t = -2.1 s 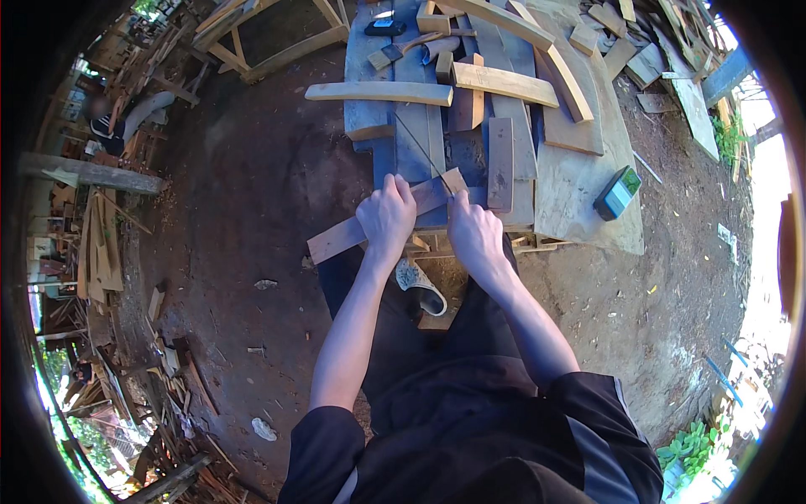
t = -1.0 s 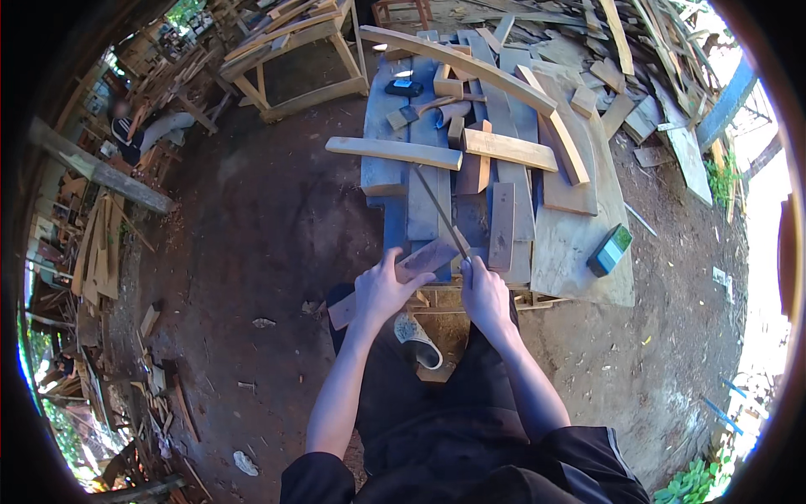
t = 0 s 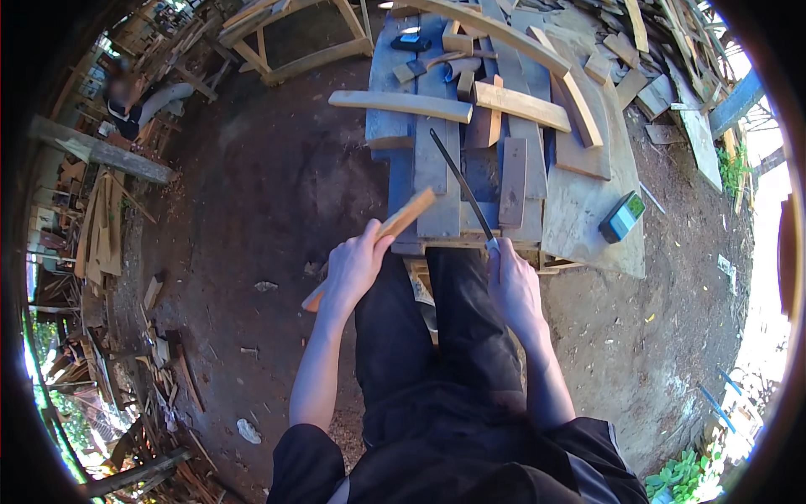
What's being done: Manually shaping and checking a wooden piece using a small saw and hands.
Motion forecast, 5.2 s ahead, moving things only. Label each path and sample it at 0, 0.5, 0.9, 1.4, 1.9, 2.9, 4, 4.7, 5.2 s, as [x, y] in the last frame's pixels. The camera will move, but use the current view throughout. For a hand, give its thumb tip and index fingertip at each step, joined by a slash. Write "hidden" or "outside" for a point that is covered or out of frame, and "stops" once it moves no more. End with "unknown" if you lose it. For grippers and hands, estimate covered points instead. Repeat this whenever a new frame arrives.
flat reddish-brown wooden slat: [371, 248] [360, 280] [361, 289] [365, 286] [371, 293] [352, 295] [344, 287] [353, 286] [373, 288]
small saw with wrapped handle: [474, 203] [417, 256] [422, 267] [421, 244] [415, 253] [416, 252] [417, 255] [414, 253] [402, 235]
left hand: [390, 237]/[377, 232] [380, 271]/[370, 265] [381, 281]/[370, 277] [385, 277]/[372, 276] [388, 282]/[377, 279] [380, 279]/[367, 277] [373, 274]/[359, 272] [375, 277]/[361, 275] [391, 278]/[378, 276]
right hand: [493, 252]/[496, 250] [450, 293]/[455, 290] [456, 305]/[461, 305] [450, 284]/[457, 284] [439, 286]/[447, 286] [444, 289]/[452, 291] [449, 296]/[457, 298] [445, 295]/[454, 295] [432, 274]/[435, 267]

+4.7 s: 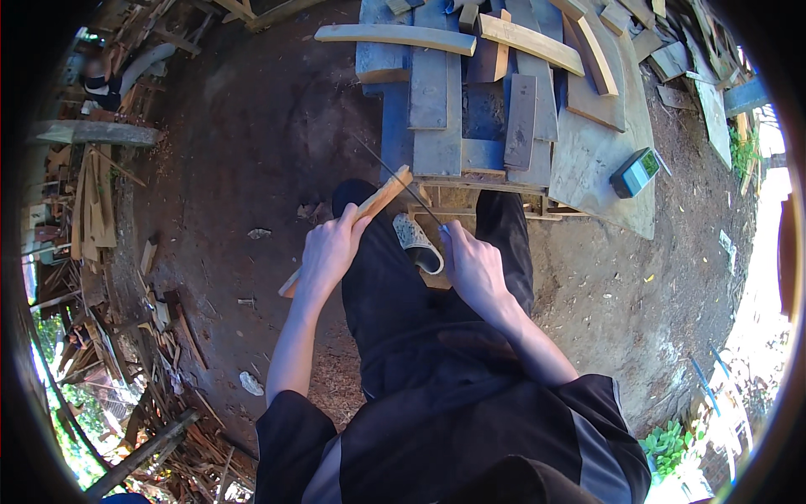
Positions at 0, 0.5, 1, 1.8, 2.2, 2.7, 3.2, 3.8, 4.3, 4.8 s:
flat reddish-brown wooden slat: [346, 229] [368, 230] [368, 223] [367, 220] [370, 215] [354, 206] [365, 210] [374, 208] [380, 212] [380, 214]
small saw with wrapped handle: [412, 193] [398, 174] [389, 167] [384, 162] [410, 184] [405, 192] [391, 173] [392, 173] [386, 175] [391, 187]
left hand: [369, 218]/[355, 218] [387, 219]/[373, 217] [384, 214]/[372, 213] [383, 206]/[377, 216] [381, 203]/[381, 216] [378, 196]/[361, 191] [387, 194]/[371, 187] [395, 193]/[379, 184] [402, 197]/[387, 187] [402, 197]/[389, 184]
right hand: [444, 239]/[454, 238] [430, 215]/[434, 208] [424, 204]/[428, 196] [418, 194]/[421, 188] [440, 214]/[446, 209] [439, 219]/[445, 215] [428, 198]/[431, 193] [431, 196]/[436, 190] [441, 198]/[443, 187] [452, 211]/[450, 194]

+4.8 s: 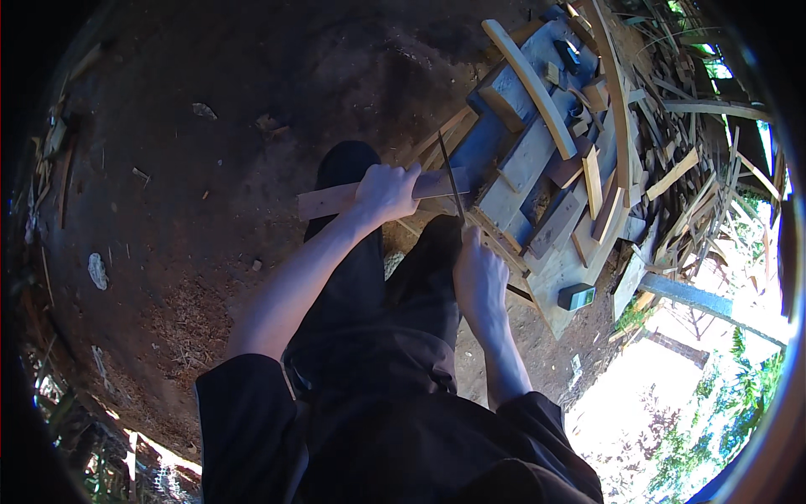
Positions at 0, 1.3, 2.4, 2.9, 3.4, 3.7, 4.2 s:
flat reddish-brown wooden slat: [384, 192] [389, 185] [406, 193] [437, 205] [472, 221] [485, 224] [502, 220]
small saw with wrapped handle: [457, 198] [471, 226] [510, 289] [617, 295] [599, 304] stops
left hand: [417, 194]/[413, 174] [418, 186]/[412, 171] [421, 211]/[405, 184] [474, 195]/[459, 177] [513, 202]/[486, 196] [520, 204]/[509, 202] [547, 167]/[545, 159]
right hand: [469, 246]/[475, 231] [458, 265]/[464, 255] [467, 286]/[476, 279] [565, 281]/[573, 278] [484, 281]/[501, 260] [460, 282]/[442, 271] [471, 280]/[460, 283]

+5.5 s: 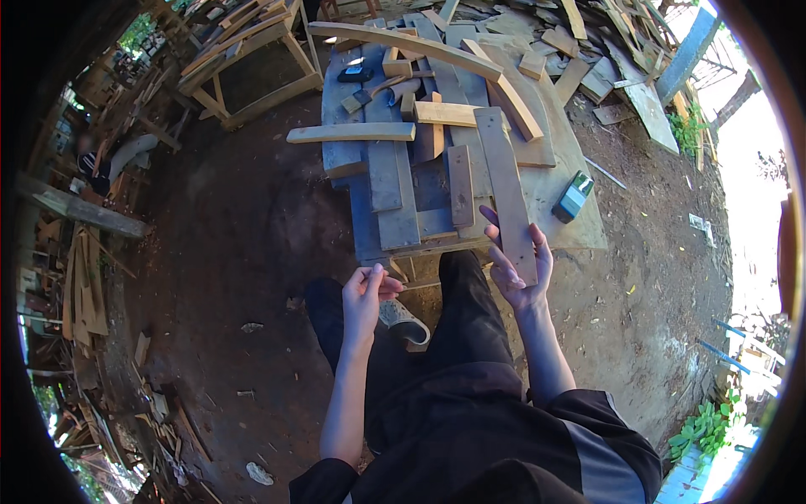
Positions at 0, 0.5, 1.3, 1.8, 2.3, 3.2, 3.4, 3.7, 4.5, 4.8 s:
flat reddish-brown wooden slat: [508, 195] [521, 188] [513, 145] [515, 153] stops
left hand: [377, 264]/[387, 274] [383, 279]/[388, 287] [352, 288]/[362, 296] [369, 294]/[370, 293] [388, 292]/[392, 293] [334, 310]/[342, 309] [329, 313]/[336, 312] [325, 315]/[332, 313] [398, 168]/[390, 169] [431, 181]/[406, 157]
right hand: [538, 224]/[487, 208] [545, 227]/[496, 202] [519, 203]/[521, 169] [469, 301]/[464, 281] unknown

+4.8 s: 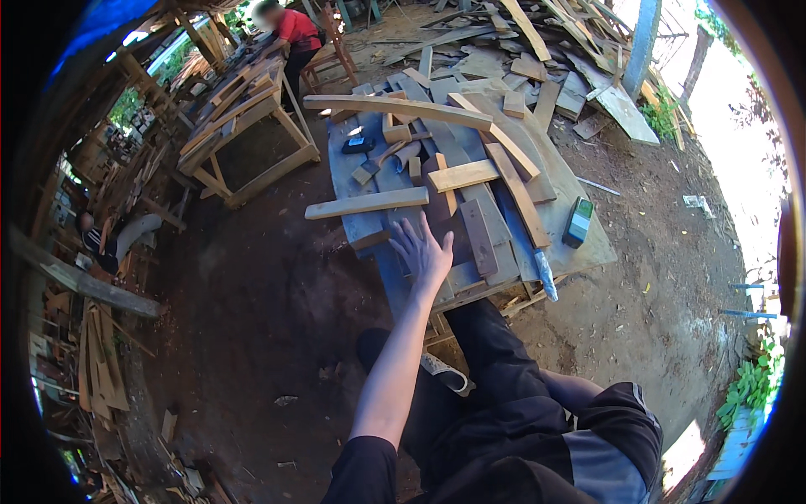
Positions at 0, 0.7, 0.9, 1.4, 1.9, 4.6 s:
left hand: [450, 234]/[424, 215] [451, 240]/[429, 223] [449, 240]/[428, 224] [445, 240]/[426, 224] [446, 240]/[428, 226] [397, 207]/[400, 184]
right hand: [497, 339]/[480, 346] [500, 338]/[485, 344] [503, 338]/[487, 345] [503, 340]/[489, 347] [505, 336]/[491, 343] [520, 320]/[521, 316]

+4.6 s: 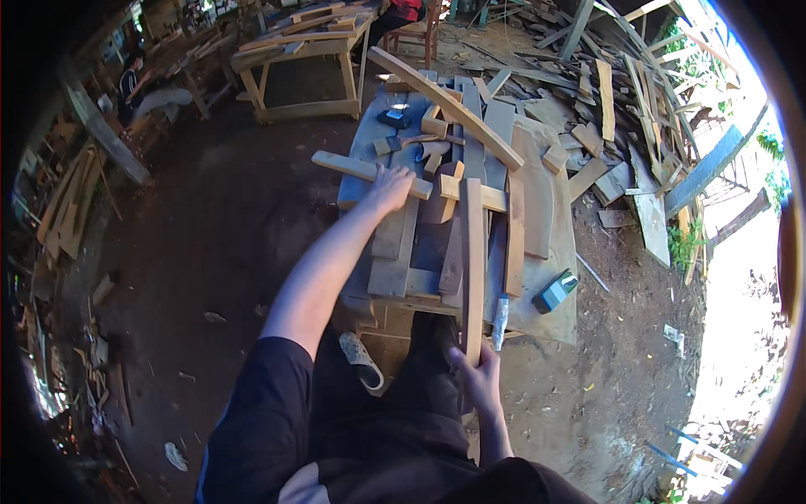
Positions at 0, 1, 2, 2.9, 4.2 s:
pale curved wooden rail: [373, 174] [423, 171] [490, 229] [481, 233] [487, 223]
dark curved wooden rail: [474, 280] [508, 305] [559, 292] [589, 307] [609, 294]
left hand: [397, 191]/[411, 172] [436, 163]/[436, 126] [533, 241]/[529, 212] [505, 248]/[493, 226] [515, 240]/[496, 219]
right hand: [455, 349]/[458, 347] [485, 335]/[480, 338] [537, 309]/[532, 315] [583, 314]/[574, 312] [578, 324]/[581, 318]

